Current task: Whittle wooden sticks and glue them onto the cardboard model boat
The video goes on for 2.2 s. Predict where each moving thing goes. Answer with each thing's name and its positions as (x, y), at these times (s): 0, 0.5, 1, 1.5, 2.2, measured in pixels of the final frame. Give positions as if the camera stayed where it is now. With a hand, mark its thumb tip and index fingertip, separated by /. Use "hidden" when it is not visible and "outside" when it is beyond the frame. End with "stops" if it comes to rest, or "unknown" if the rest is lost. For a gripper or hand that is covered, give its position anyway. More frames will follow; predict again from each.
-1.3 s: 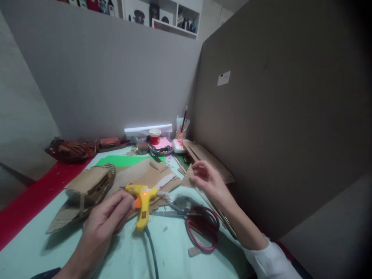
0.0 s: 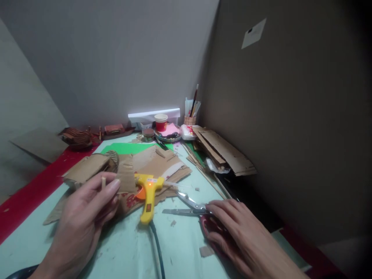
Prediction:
red-handled scissors: (202, 213) (216, 224) (217, 202) (199, 179) (202, 177)
small wooden stick: (103, 184) (104, 184) (103, 186) (114, 189) (113, 187)
silver utility knife: hidden hidden (193, 244) (193, 244) (213, 205)
left hand: (124, 181)/(118, 180) (123, 181)/(119, 183) (122, 182)/(120, 186) (132, 185)/(128, 191) (128, 182)/(126, 185)
right hand: (211, 227)/(205, 217) (234, 242)/(213, 224) (221, 203)/(214, 196) (206, 181)/(200, 179) (225, 215)/(216, 210)

